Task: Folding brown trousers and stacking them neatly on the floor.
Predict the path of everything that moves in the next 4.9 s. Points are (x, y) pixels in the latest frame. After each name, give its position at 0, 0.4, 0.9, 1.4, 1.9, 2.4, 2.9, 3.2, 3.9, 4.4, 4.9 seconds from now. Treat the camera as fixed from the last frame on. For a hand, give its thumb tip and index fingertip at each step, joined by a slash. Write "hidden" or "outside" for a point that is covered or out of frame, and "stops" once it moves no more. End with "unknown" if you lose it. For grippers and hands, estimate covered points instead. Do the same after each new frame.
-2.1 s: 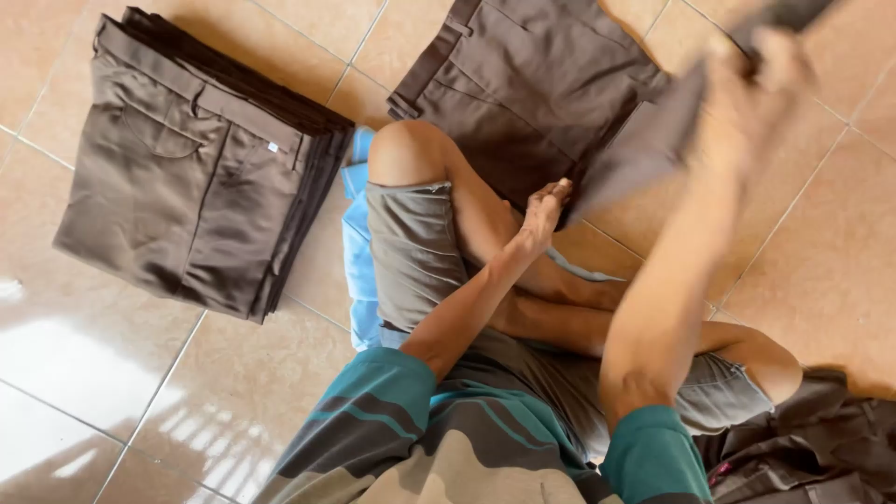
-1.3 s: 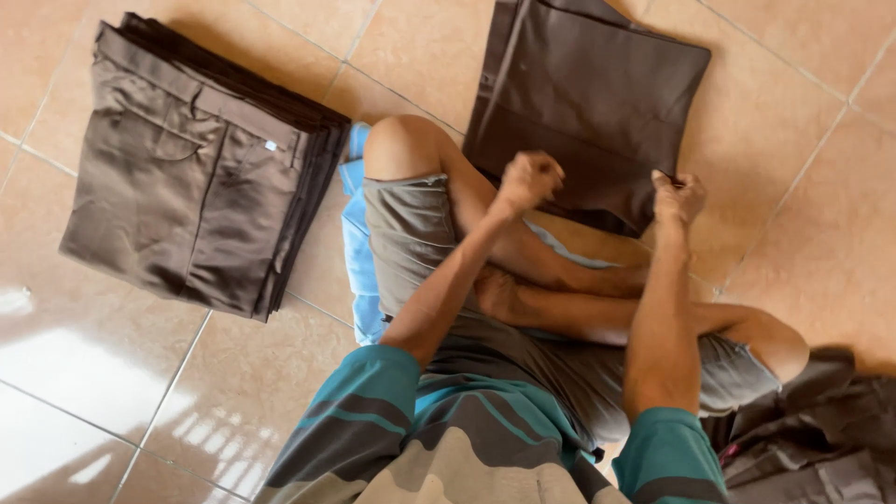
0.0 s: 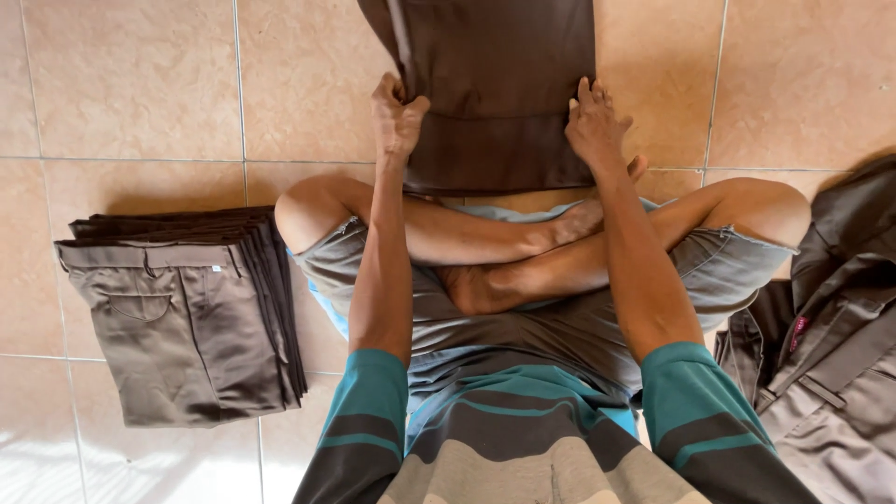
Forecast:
brown trousers: (497, 87) (501, 49) (488, 70) (508, 62) (509, 61) (527, 46) (519, 48) (518, 42) (522, 54) (483, 68) (492, 71)
left hand: (419, 104)/(396, 102) (476, 78)/(482, 45) (508, 175)/(518, 145) (485, 173)/(485, 158) (488, 169)/(490, 154) (422, 119)/(411, 116) (427, 70)/(420, 51) (413, 24)/outside (440, 132)/(418, 107) (399, 117)/(367, 103) (390, 96)/(378, 76)
right hand: (575, 102)/(582, 89) (554, 38)/(554, 33) (612, 105)/(592, 116) (593, 92)/(623, 87) (580, 115)/(591, 123) (603, 112)/(626, 97) (461, 173)/(459, 132) (459, 167)/(457, 126) (464, 171)/(465, 132) (564, 113)/(592, 115) (557, 129)/(564, 142)

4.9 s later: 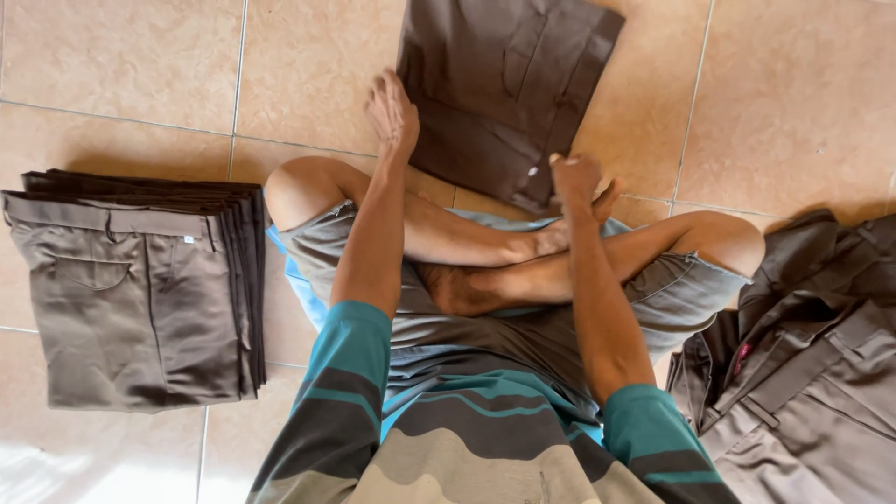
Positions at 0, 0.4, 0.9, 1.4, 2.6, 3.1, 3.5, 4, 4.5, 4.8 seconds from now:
brown trousers: (504, 91) (479, 91) (483, 90) (479, 86) (506, 97) (500, 112) (501, 115) (503, 118) stops
left hand: (402, 100)/(394, 79) (500, 155)/(482, 137) (479, 134)/(479, 136) (498, 179)/(490, 173) (411, 154)/(392, 142) (413, 126)/(395, 121) (410, 143)/(397, 137) (413, 141)/(398, 133) (416, 125)/(398, 125) (416, 130)/(399, 127)
right hand: (555, 154)/(560, 167) (506, 172)/(509, 178) (542, 144)/(545, 134) (585, 131)/(589, 131) (595, 131)/(597, 139) (595, 132)/(595, 140) (595, 134)/(594, 141) (596, 134)/(595, 141) (595, 129)/(593, 144) (587, 130)/(596, 141)

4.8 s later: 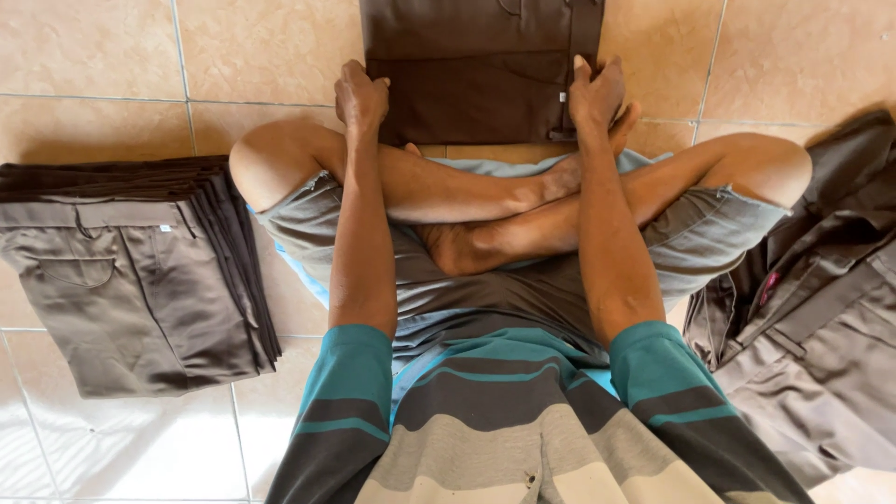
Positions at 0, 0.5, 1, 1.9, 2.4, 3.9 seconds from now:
brown trousers: (479, 62) (479, 62) (484, 40) (369, 3) (80, 215) (114, 283)
left hand: (383, 80)/(363, 78) (390, 70)/(363, 74) (386, 46)/(362, 59) (237, 56)/(229, 68) outside (179, 306)/(128, 347)
right hand: (582, 57)/(594, 69) (579, 40)/(602, 56) (565, 33)/(595, 38) outside (97, 64)/(138, 56) (174, 155)/(141, 121)

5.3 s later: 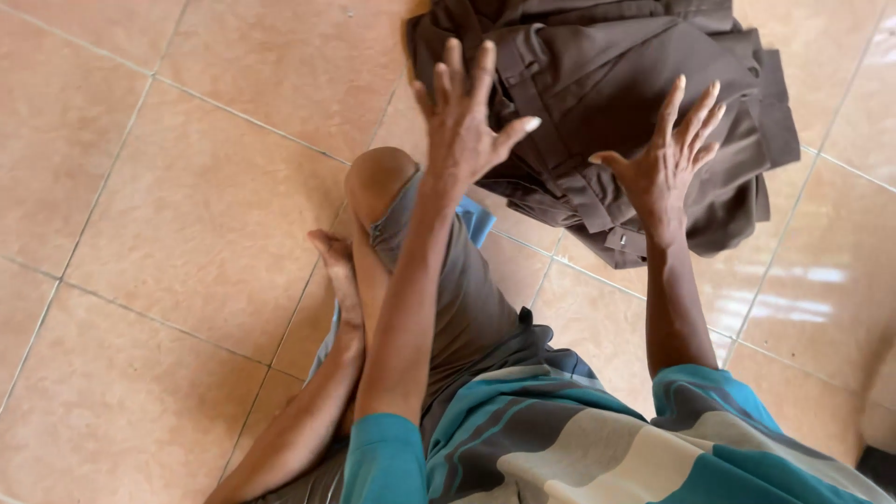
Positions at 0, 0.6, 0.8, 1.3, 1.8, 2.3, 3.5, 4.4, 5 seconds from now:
brown trousers: (616, 105) (599, 149) (583, 164) (483, 127) (282, 187) (259, 252) (177, 436) (241, 344) (240, 344)
left hand: (534, 119)/(485, 47) (603, 183)/(556, 121) (542, 188)/(541, 138) (409, 127)/(400, 98) (138, 244)/(94, 257) (142, 436)/(125, 458) (164, 302)/(95, 290) (251, 383)/(227, 367) (210, 418)/(207, 416)
right hand: (588, 156)/(683, 81) (579, 222)/(578, 201) (525, 244)/(526, 233) (508, 215)/(548, 157) (383, 155)/(362, 123) (217, 319)/(152, 319) (250, 429)/(260, 403) (277, 379)/(284, 336) (279, 291)/(282, 275)

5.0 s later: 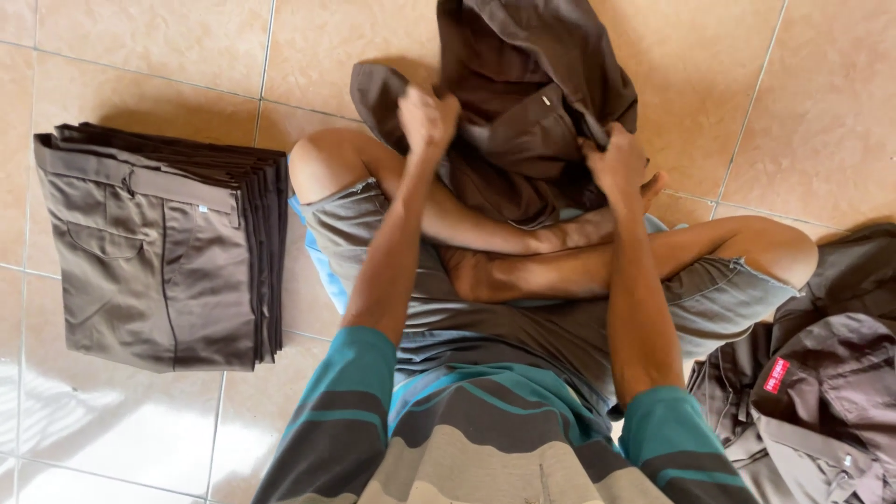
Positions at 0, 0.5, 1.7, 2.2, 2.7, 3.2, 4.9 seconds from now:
brown trousers: (525, 105) hidden (521, 85) (520, 103) (520, 113) (512, 123) (497, 129)
right hand: (592, 137)/(606, 135) (667, 109)/(732, 94) (638, 124)/(646, 136) (549, 180)/(578, 110) (564, 157)/(567, 129) (559, 158)/(556, 150) (621, 198)/(610, 152)

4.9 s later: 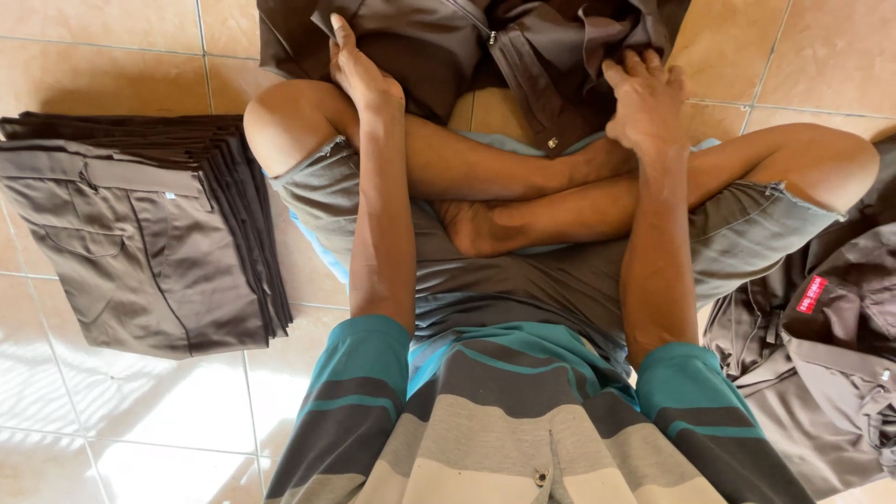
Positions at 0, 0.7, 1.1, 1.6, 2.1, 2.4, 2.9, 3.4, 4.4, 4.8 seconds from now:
brown trousers: (469, 56) (455, 29) (449, 23) (483, 36) (501, 54) (476, 44) (441, 25) (443, 11) outside outside
left hand: (333, 18)/(333, 35) outside outside (613, 70)/(630, 39) (612, 110)/(642, 109) (599, 105)/(630, 106) (531, 4)/outside outside outside outside
right hand: (623, 119)/(607, 64) (540, 126)/(552, 85) (560, 102)/(546, 101) (675, 111)/(660, 152) (628, 137)/(642, 112) (623, 122)/(635, 101) (489, 170)/(472, 156) (403, 73)/(404, 34) (685, 44)/(689, 46) (675, 38)/(691, 32)

